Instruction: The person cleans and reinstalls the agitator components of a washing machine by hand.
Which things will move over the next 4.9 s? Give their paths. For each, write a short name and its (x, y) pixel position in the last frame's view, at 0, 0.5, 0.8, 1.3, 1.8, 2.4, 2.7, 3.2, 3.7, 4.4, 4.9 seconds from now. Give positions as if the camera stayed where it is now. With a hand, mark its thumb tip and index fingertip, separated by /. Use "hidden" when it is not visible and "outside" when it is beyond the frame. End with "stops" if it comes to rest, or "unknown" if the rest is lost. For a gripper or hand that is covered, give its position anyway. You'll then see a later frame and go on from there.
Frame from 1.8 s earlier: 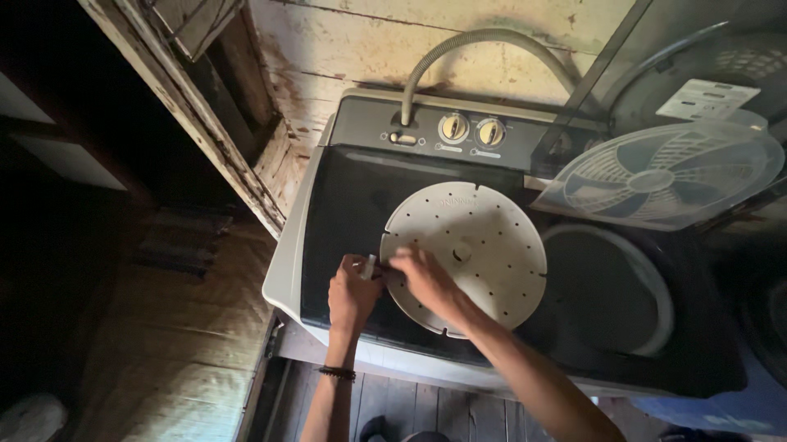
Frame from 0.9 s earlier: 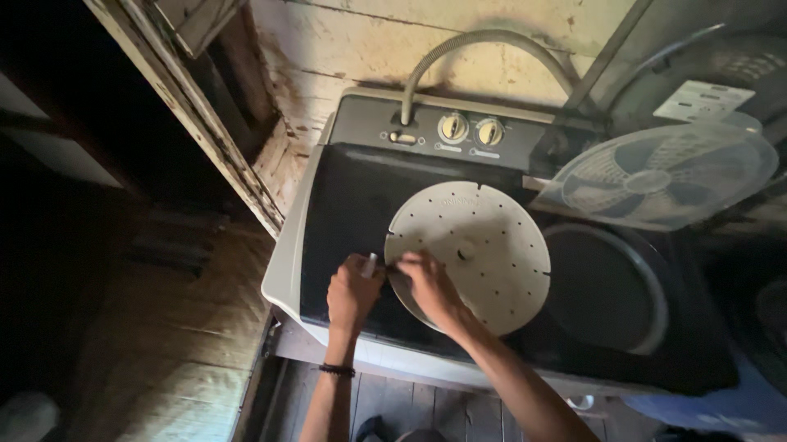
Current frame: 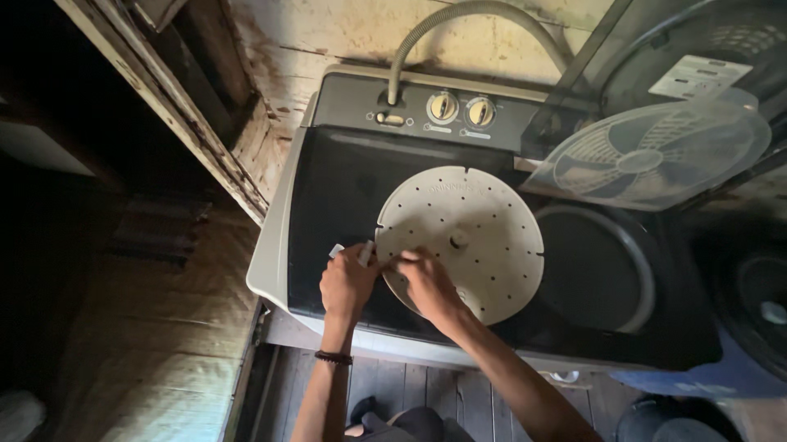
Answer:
dark scouring pad: (393, 263) (436, 267) (462, 270) (431, 257) (420, 268) (449, 268) (452, 276) (452, 280) (450, 281) (475, 280) (475, 280)
right hand: (414, 278)/(397, 267) (435, 293)/(422, 280) (465, 285)/(455, 275) (452, 265)/(436, 251) (437, 278)/(416, 263) (461, 283)/(450, 267) (464, 288)/(453, 274) (450, 287)/(454, 276) (453, 291)/(453, 278) (481, 291)/(478, 277) (480, 292)/(479, 279)

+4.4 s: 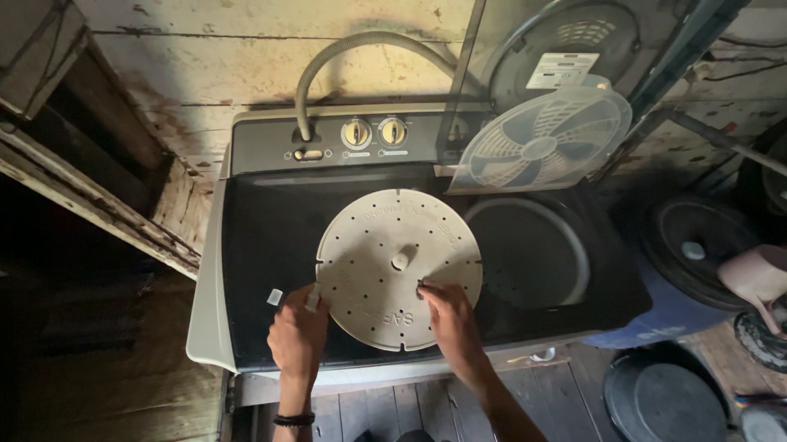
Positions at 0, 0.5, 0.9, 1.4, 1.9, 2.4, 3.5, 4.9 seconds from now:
small white spray bottle: (312, 298) (313, 298) (313, 298) (321, 304) (355, 307) (356, 305) (355, 306) (363, 313)
dark scouring pad: (421, 290) (421, 290) (422, 292) (420, 294) (421, 295) (401, 293) (413, 299) (414, 337)
left hand: (325, 298)/(311, 286) (326, 299)/(313, 288) (326, 299)/(312, 289) (329, 298)/(320, 289) (371, 313)/(356, 288) (373, 311)/(356, 289) (372, 311)/(354, 288) (375, 313)/(361, 293)
right hand: (429, 299)/(422, 286) (428, 299)/(424, 287) (428, 302)/(423, 289) (427, 302)/(421, 290) (421, 306)/(422, 294) (415, 296)/(400, 283) (423, 308)/(406, 299) (437, 352)/(421, 329)

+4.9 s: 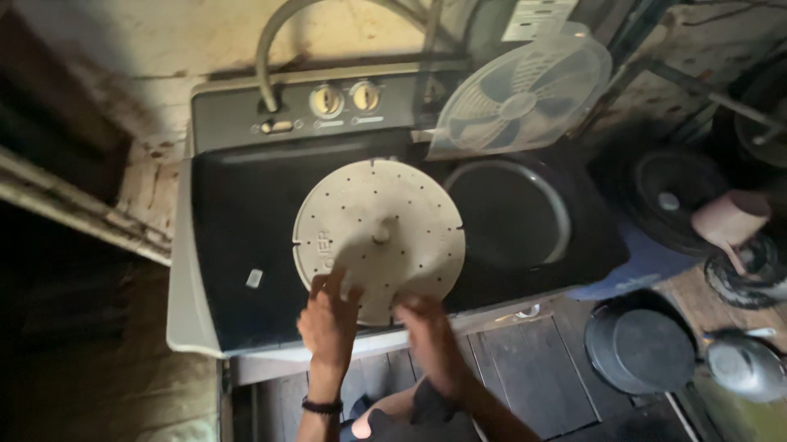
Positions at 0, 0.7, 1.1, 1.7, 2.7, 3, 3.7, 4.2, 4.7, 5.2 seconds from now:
round perforated spin cover: (379, 241) (378, 243) (373, 241) (358, 247) (361, 248) (362, 248) (363, 248) (351, 244) (362, 249) (361, 247)
small white spray bottle: (346, 289) (343, 289) (342, 286) (372, 287) (377, 285) (375, 284) (364, 283) (347, 273) (357, 275) (358, 273)
dark scouring pad: (400, 307) (445, 262) (423, 276) (431, 221) (421, 258) (407, 246) (417, 263) (411, 264) (403, 282) (406, 285)
left hand: (358, 287)/(342, 269) (358, 288)/(344, 270) (351, 286)/(340, 266) (387, 295)/(373, 269) (390, 295)/(374, 271) (391, 293)/(373, 272) (384, 293)/(366, 273) (371, 283)/(342, 264) (382, 288)/(358, 258) (383, 287)/(356, 258)
right hand: (423, 320)/(406, 299) (451, 273)/(445, 263) (432, 289)/(423, 278) (440, 235)/(431, 222) (434, 271)/(422, 255) (414, 254)/(404, 240) (406, 280)/(420, 248) (405, 280)/(413, 248) (408, 290)/(411, 284) (410, 296)/(407, 280)

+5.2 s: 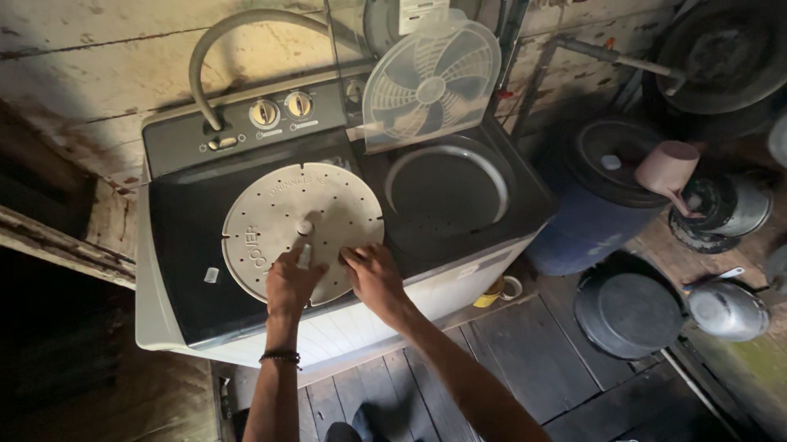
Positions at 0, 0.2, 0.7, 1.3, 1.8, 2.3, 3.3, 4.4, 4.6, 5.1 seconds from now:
dark scouring pad: (344, 258) (345, 258) (345, 260) (346, 259) (355, 257) (337, 282) (354, 267) (365, 194) (368, 227) (368, 233)
right hand: (350, 268)/(343, 253) (345, 265)/(344, 256) (346, 264)/(345, 252) (348, 261)/(344, 251) (358, 260)/(356, 269) (348, 285)/(341, 284) (373, 271)/(354, 258) (376, 203)/(366, 194) (381, 233)/(367, 220) (381, 242)/(365, 227)

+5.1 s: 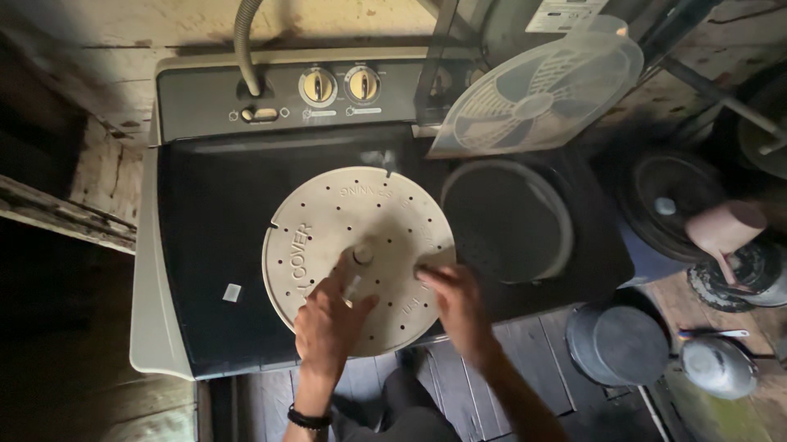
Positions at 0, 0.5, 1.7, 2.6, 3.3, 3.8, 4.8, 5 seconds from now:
round perforated spin cover: (359, 260) (357, 257) (351, 259) (341, 244) (348, 243) (348, 244) (345, 238) (346, 237)
small white spray bottle: (352, 290) (351, 288) (354, 287) (310, 280) (309, 281) (306, 282) (315, 288) (315, 287)
dark scouring pad: (422, 271) (436, 239) (419, 282) (406, 247) (368, 248) (356, 303) (400, 290) (369, 304)
left hand: (375, 300)/(344, 256) (374, 299)/(343, 258) (375, 295)/(339, 251) (325, 290)/(309, 257) (315, 296)/(303, 256) (315, 293)/(304, 255) (325, 299)/(308, 258) (328, 302)/(309, 270)
right hand: (435, 285)/(422, 266) (443, 257)/(433, 241) (427, 289)/(422, 275) (418, 263)/(405, 246) (387, 264)/(371, 248) (379, 308)/(364, 299) (405, 306)/(390, 293) (394, 314)/(379, 295)

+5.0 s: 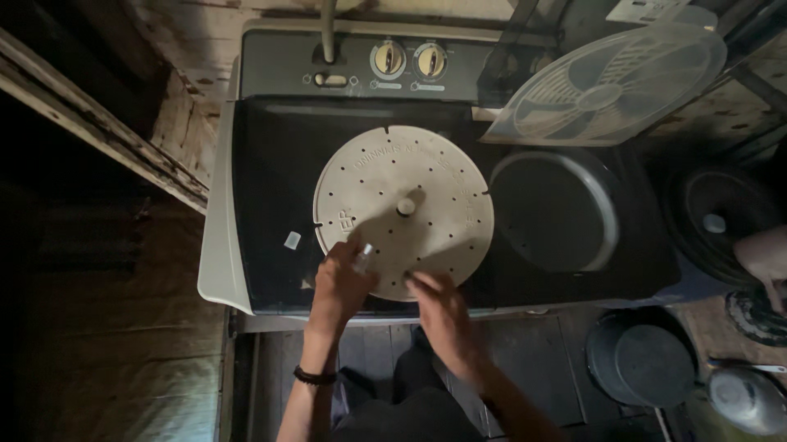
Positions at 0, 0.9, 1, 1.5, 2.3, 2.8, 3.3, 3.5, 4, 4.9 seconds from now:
small white spray bottle: (363, 258) (349, 263) (359, 274) (480, 225) (441, 230) stops
dark scouring pad: (412, 280) (411, 249) (411, 249) (415, 247) (361, 213) (345, 198) (348, 245) (363, 256) (357, 253) (342, 249)
left hand: (373, 273)/(358, 241) (379, 261)/(366, 244) (384, 267)/(384, 269) (420, 256)/(402, 226) (361, 235)/(356, 203) (342, 219)/(346, 196) (341, 269)/(342, 247) (361, 279)/(364, 248) (353, 275)/(357, 245) (341, 269)/(341, 245)
right hand: (432, 293)/(422, 273) (420, 269)/(432, 236) (425, 286)/(436, 249) (462, 233)/(471, 223) (438, 236)/(445, 228) stops

